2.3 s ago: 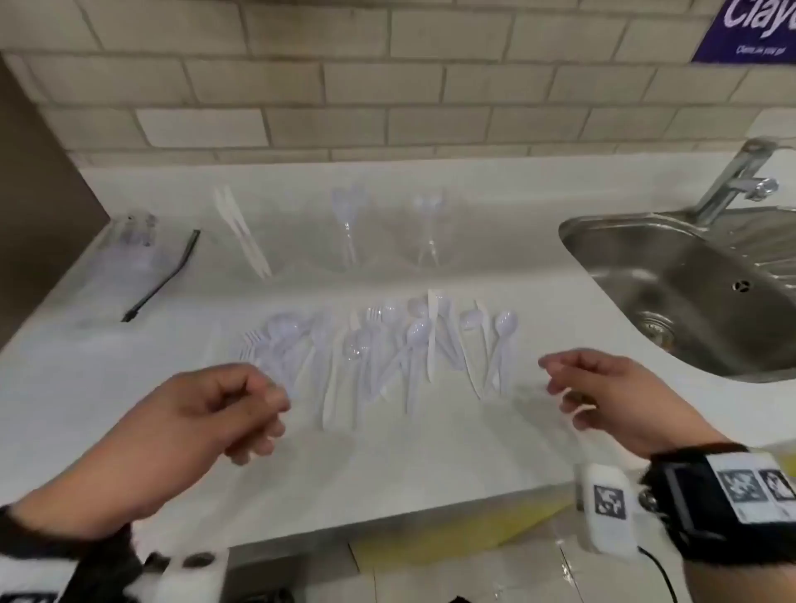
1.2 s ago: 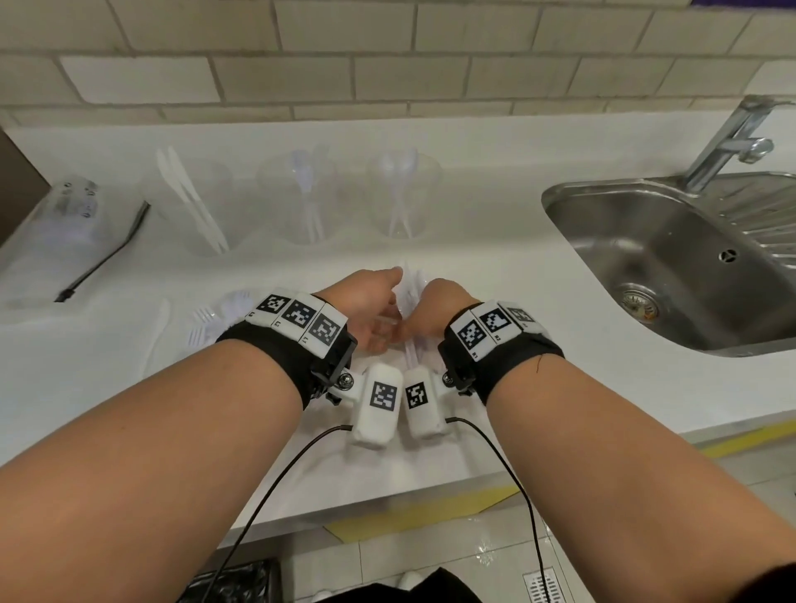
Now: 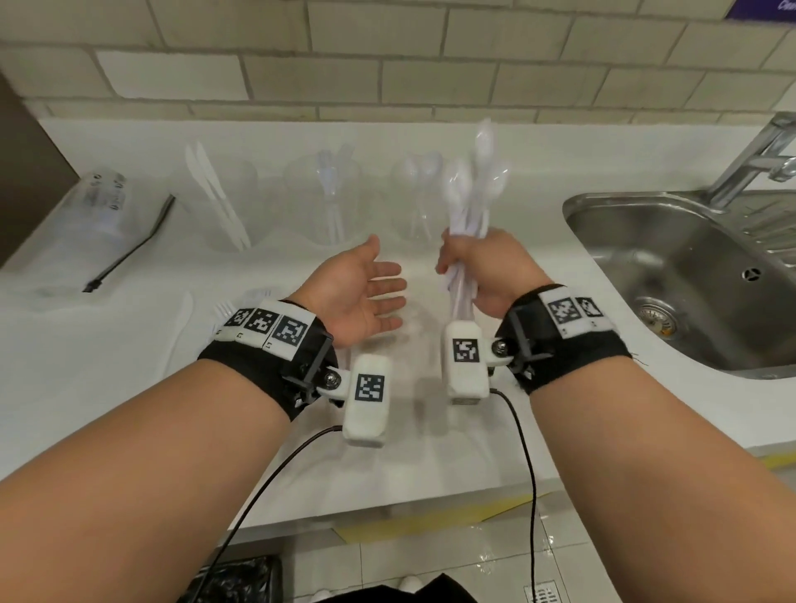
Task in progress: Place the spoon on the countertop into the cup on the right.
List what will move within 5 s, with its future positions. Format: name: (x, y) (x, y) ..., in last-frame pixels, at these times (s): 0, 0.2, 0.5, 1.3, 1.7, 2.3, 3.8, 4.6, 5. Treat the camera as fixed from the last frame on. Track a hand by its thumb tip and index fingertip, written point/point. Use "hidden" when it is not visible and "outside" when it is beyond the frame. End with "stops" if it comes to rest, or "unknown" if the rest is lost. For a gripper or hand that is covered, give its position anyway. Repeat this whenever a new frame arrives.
bunch of white plastic spoons: (469, 218) (477, 155) (395, 225) (299, 245) (259, 239) (266, 253) (143, 236) (201, 236) (262, 241)
white plastic knife: hidden hidden hidden hidden hidden (280, 259) (199, 121) hidden hidden
left hand: (380, 240)/(407, 275) (373, 245)/(420, 282) (373, 257)/(416, 261) (347, 262)/(355, 246) (302, 245)/(305, 254) (303, 289)/(272, 266) (156, 226)/(173, 235) (224, 232)/(243, 235) (278, 250)/(284, 251)
right hand: (441, 261)/(444, 250) (414, 210)/(425, 183) (351, 260)/(357, 229) (294, 335)/(283, 315) (263, 350)/(269, 352) (273, 247)/(262, 206) (194, 113)/(194, 122) (179, 200)/(176, 156) (250, 204)/(249, 188)

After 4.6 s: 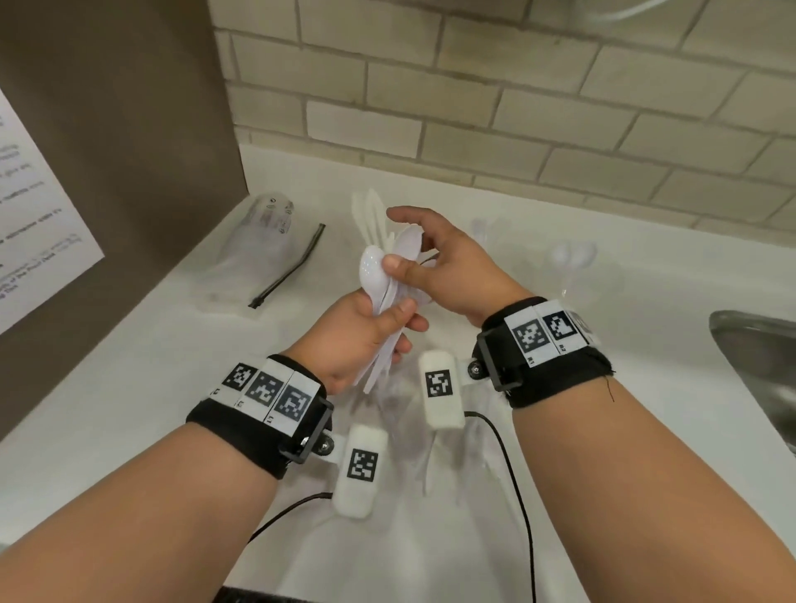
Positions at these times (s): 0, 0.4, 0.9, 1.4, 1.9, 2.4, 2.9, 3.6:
bunch of white plastic spoons: (388, 292) (435, 304) (418, 295) (363, 291) (359, 291) (453, 301) (483, 324) (481, 340)
white plastic knife: hidden (442, 274) (427, 256) (422, 151) hidden hidden hidden hidden
left hand: (412, 294)/(425, 299) (457, 323)/(460, 325) (439, 313)/(438, 315) (372, 296)/(376, 311) (366, 286)/(377, 290) (491, 334)/(480, 348) (526, 361)/(525, 358) (544, 381)/(553, 392)
right hand: (384, 258)/(386, 216) (445, 275)/(446, 259) (433, 220)/(437, 227) (464, 108)/(463, 112) (412, 178)/(412, 183) (466, 253)/(454, 261) (562, 256)/(531, 256) (496, 317)/(503, 305)

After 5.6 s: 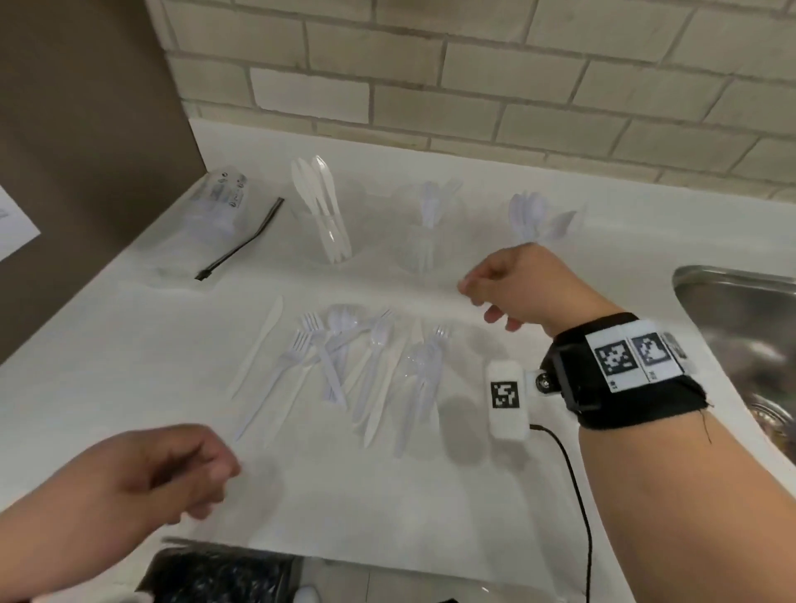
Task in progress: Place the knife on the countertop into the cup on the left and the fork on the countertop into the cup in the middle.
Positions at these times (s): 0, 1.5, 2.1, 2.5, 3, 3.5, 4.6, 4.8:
bunch of white plastic forks: (361, 363) (352, 319) (350, 314) (357, 324) (359, 328) (435, 283) (408, 239) (401, 240)
white plastic fork: hidden hidden hidden hidden (322, 311) (364, 279) hidden hidden

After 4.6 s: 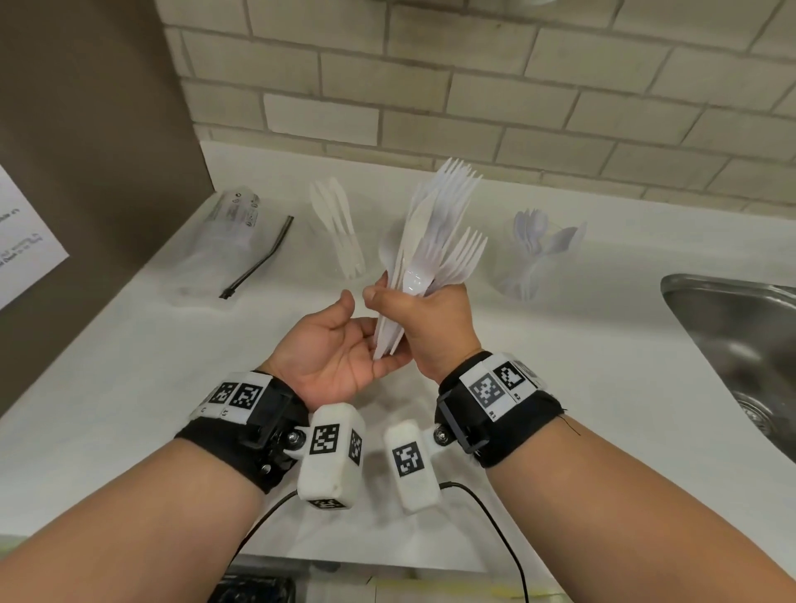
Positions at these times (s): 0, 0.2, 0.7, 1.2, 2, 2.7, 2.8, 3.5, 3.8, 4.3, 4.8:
bunch of white plastic forks: (423, 255) (416, 258) (360, 297) (331, 291) (329, 291) (334, 295) (338, 295) (342, 307) (347, 310) (363, 302) (373, 330)
bunch of white plastic knives: hidden hidden hidden hidden (432, 163) (422, 182) (447, 168) (392, 229) (401, 232) (424, 236) (409, 253)
left hand: (352, 292)/(405, 302) (347, 287)/(406, 310) (397, 322)/(406, 313) (374, 323)/(366, 310) (359, 321)/(345, 311) (360, 320)/(345, 303) (361, 321)/(354, 316) (360, 346)/(361, 342) (366, 348)/(367, 341) (367, 334)/(366, 294) (367, 365)/(367, 320)
right hand: (369, 294)/(381, 286) (365, 306)/(378, 302) (331, 377)/(317, 345) (342, 255)/(346, 255) (441, 134)/(421, 150) (432, 155)/(425, 154) (469, 140)/(465, 131) (353, 231)/(361, 192) (347, 243)/(355, 249) (387, 264)/(368, 253) (407, 330)/(378, 308)

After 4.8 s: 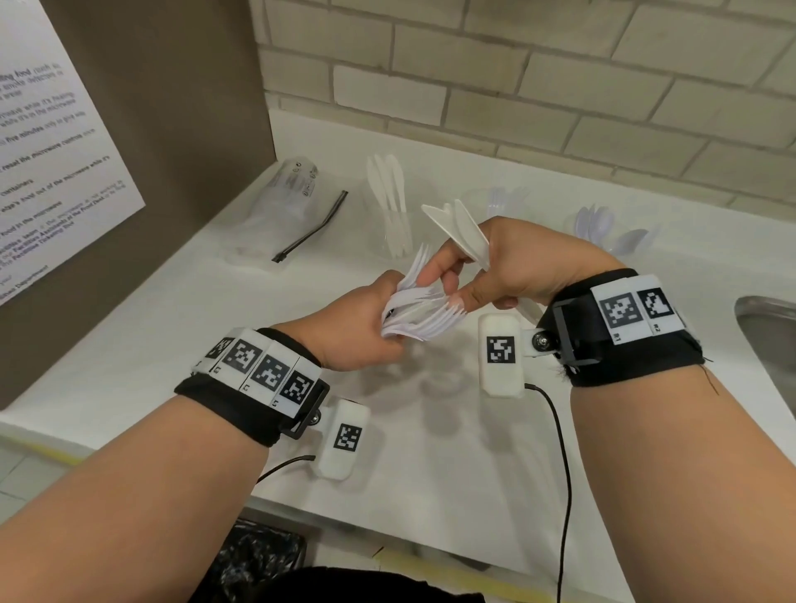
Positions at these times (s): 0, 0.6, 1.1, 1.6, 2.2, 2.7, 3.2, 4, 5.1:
bunch of white plastic forks: (417, 308) (420, 299) (409, 284) (386, 278) (293, 240) (318, 251) (404, 280) (460, 252) (479, 241)
bunch of white plastic knives: (465, 234) (456, 226) (507, 185) (490, 159) (405, 130) (392, 197) stops
left hand: (406, 343)/(411, 299) (408, 332)/(413, 292) (424, 311)/(426, 297) (400, 304)/(401, 295) (323, 239)/(322, 244) (343, 246)/(350, 249) (432, 278)/(443, 277) (436, 269)/(437, 290) (462, 287)/(451, 306)
right hand: (452, 312)/(425, 286) (438, 298)/(437, 285) (462, 212)/(463, 215) (472, 146)/(456, 168) (389, 135)/(388, 136) (402, 139)/(406, 130) (417, 260)/(402, 264) (412, 260)/(430, 258) (454, 229)/(454, 235)

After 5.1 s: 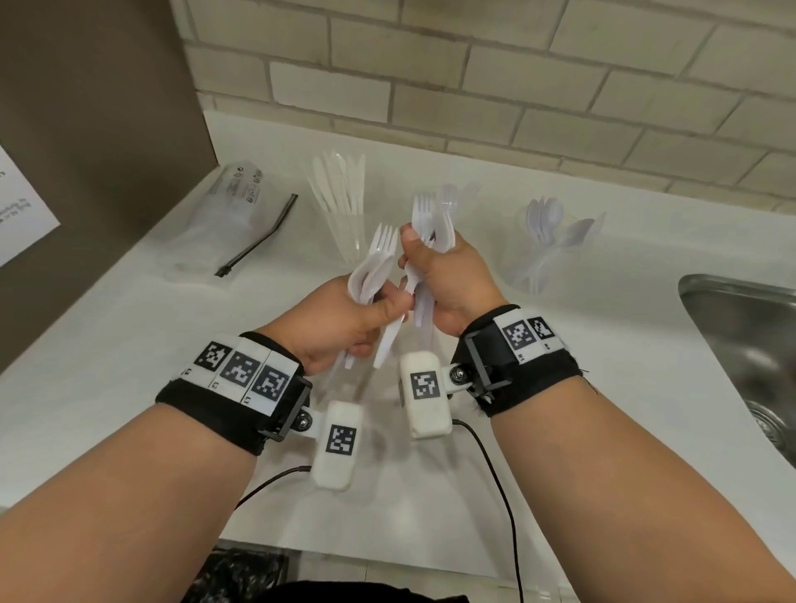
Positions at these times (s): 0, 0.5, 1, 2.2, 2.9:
bunch of white plastic forks: (429, 242) (419, 258) (422, 243) (494, 159) (474, 163)
white plastic spoon: (359, 298) (347, 289) (358, 306) (314, 284) (273, 309)
left hand: (412, 293)/(403, 313) (400, 286)/(390, 297) (397, 293)/(410, 311) (346, 291)/(320, 269) (296, 304)/(288, 320)
right hand: (403, 231)/(404, 237) (381, 252)/(386, 268) (383, 239)/(390, 262) (462, 151)/(459, 154) (435, 174)/(450, 161)

